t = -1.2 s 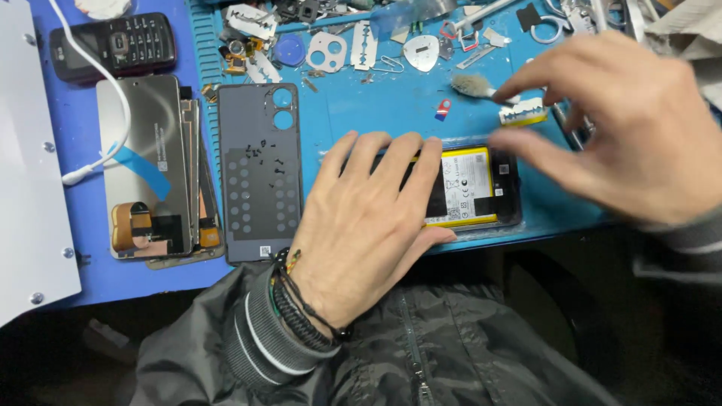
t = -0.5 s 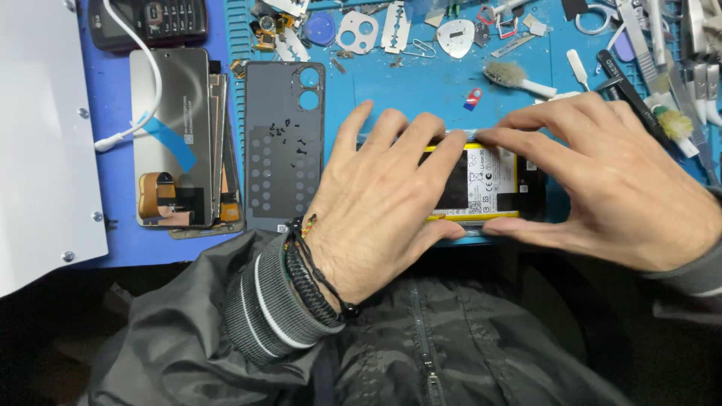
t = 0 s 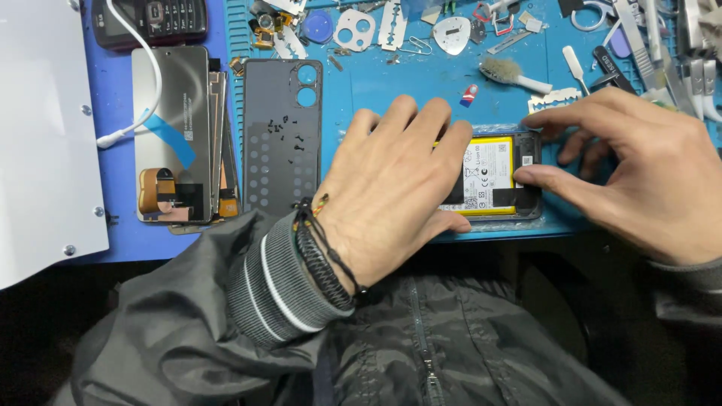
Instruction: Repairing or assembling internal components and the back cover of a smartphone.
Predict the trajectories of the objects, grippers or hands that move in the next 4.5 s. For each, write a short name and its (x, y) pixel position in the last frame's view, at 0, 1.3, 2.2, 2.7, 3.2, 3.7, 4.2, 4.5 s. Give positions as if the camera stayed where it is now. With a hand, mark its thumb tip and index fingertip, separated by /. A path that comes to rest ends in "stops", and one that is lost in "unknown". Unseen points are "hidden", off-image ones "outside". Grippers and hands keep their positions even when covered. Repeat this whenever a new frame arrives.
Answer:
open smartphone with exposed yellow-edged battery: (463, 178) (459, 194) (435, 190) (429, 188) (476, 180) (479, 178) (471, 173) (464, 176)
left hand: (459, 219)/(453, 132) (440, 203)/(450, 109) (317, 182)/(320, 170) (320, 177)/(290, 113) (459, 186)/(489, 102) (474, 167)/(503, 125) (473, 162)/(499, 119) (474, 165)/(500, 118)
right hand: (533, 178)/(537, 127) (499, 197)/(496, 154) (479, 184)/(486, 141) (475, 183)/(481, 138) (474, 203)/(503, 115) (570, 171)/(602, 147) (562, 185)/(572, 148) (577, 172)/(585, 152)

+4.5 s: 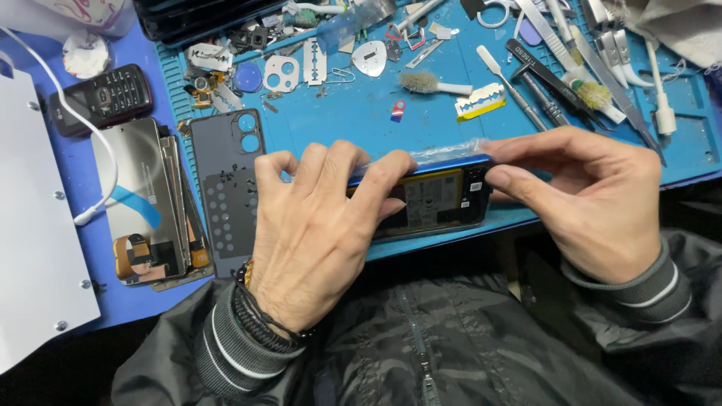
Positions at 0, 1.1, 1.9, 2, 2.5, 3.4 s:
open smartphone with exposed yellow-edged battery: (395, 203) (388, 203) (393, 206) (388, 211) (370, 217) (397, 198)
left hand: (397, 193)/(404, 149) (390, 190)/(395, 149) (390, 191)/(389, 164) (385, 192)/(386, 148) (392, 252)/(387, 217) (422, 228)/(396, 158)
right hand: (498, 177)/(501, 157) (496, 191)/(511, 141) (478, 186)/(490, 160) (488, 175)/(522, 93) (444, 230)/(426, 192) (671, 106)/(689, 94)

